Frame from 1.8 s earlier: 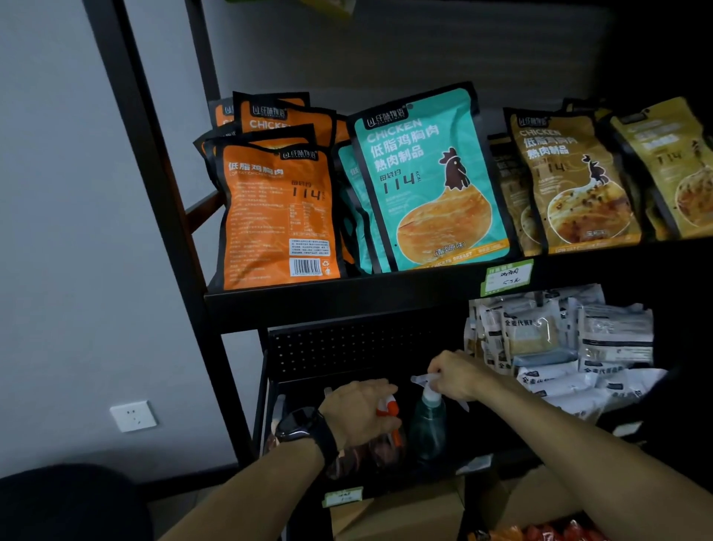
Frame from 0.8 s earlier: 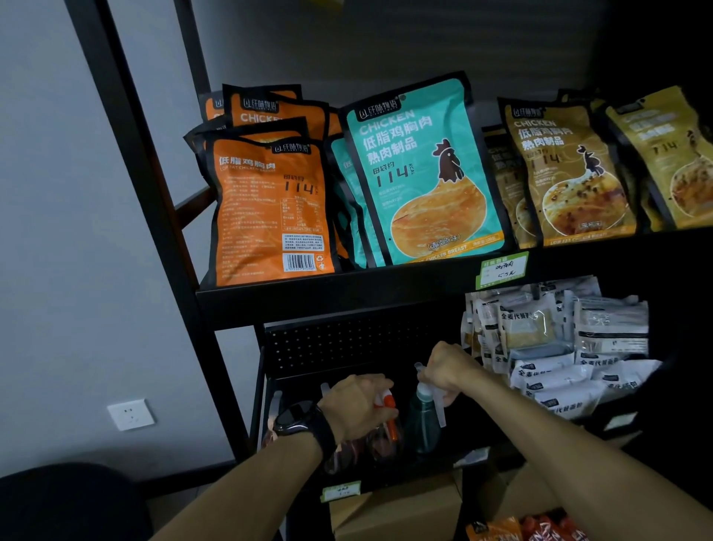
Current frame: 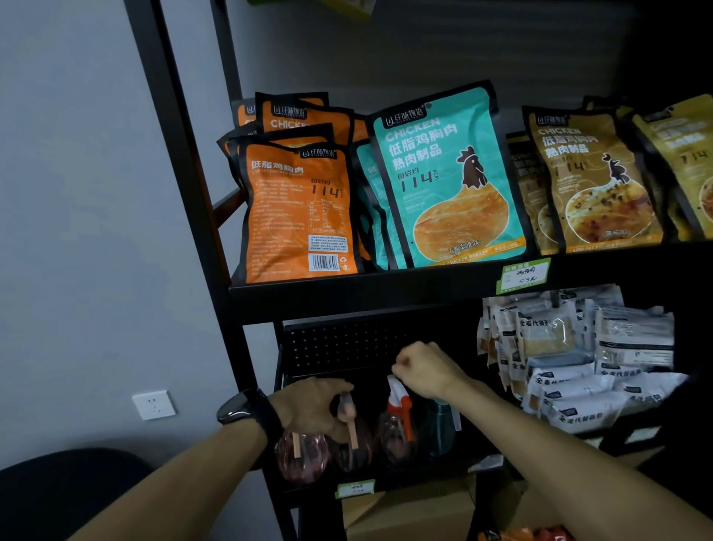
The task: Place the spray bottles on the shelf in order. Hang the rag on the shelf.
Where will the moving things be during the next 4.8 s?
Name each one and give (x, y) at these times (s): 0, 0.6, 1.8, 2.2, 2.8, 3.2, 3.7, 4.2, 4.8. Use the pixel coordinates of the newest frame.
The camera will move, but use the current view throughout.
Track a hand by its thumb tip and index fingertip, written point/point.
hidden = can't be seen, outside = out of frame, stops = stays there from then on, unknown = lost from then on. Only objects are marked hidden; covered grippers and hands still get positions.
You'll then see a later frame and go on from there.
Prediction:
left hand: (349, 434)/(351, 377) (359, 415)/(348, 392) (297, 403)/(295, 413) (305, 411)/(307, 398) (320, 414)/(323, 396) (324, 403)/(323, 373) (269, 427)/(275, 399) (56, 499)/(66, 445) outside
right hand: (398, 366)/(404, 384) (397, 387)/(398, 390) (343, 403)/(342, 407) (367, 352)/(364, 358) (442, 377)/(448, 381) (415, 356)/(426, 348) (301, 394)/(316, 359) (95, 480)/(142, 448) outside

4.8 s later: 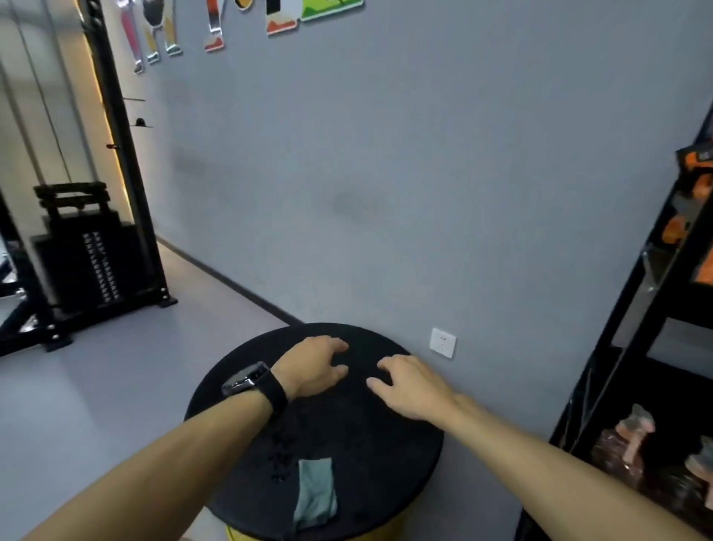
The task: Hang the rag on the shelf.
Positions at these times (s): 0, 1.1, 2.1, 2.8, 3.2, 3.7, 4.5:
green rag: (315, 492) (316, 489) (317, 480) (331, 409) (351, 352) (399, 294) (561, 311)
left hand: (347, 365)/(346, 341) (307, 463)/(306, 457) (311, 457)/(314, 455) (324, 396)/(329, 396) (339, 335)/(342, 332) (378, 271)/(380, 268) (524, 277)/(520, 276)
right hand: (367, 375)/(377, 359) (329, 462)/(331, 449) (329, 451)/(324, 451) (343, 393)/(338, 392) (363, 333)/(355, 332) (406, 270)/(397, 269) (562, 278)/(550, 275)

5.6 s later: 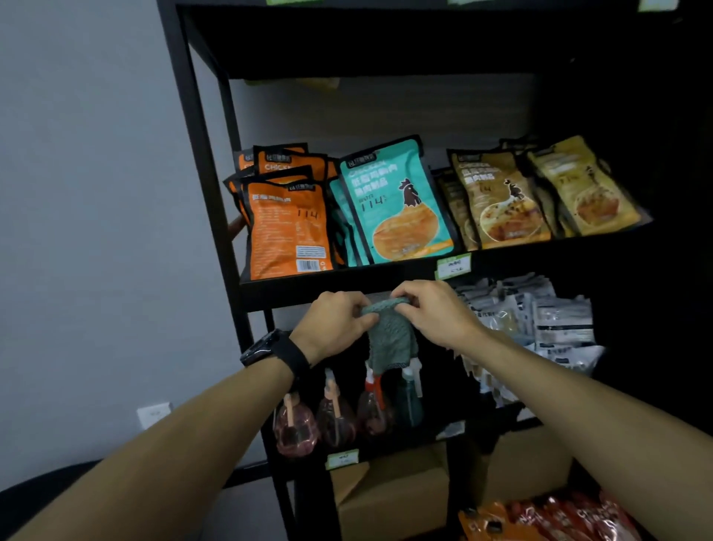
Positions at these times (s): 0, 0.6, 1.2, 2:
green rag: (390, 336) (466, 362) (471, 429) (457, 420)
left hand: (377, 312)/(370, 311) (450, 345)/(452, 345) (454, 414)/(461, 415) (449, 421)/(448, 415)
right hand: (396, 302)/(390, 299) (473, 334)/(467, 333) (475, 405)/(470, 405) (467, 415)/(459, 411)

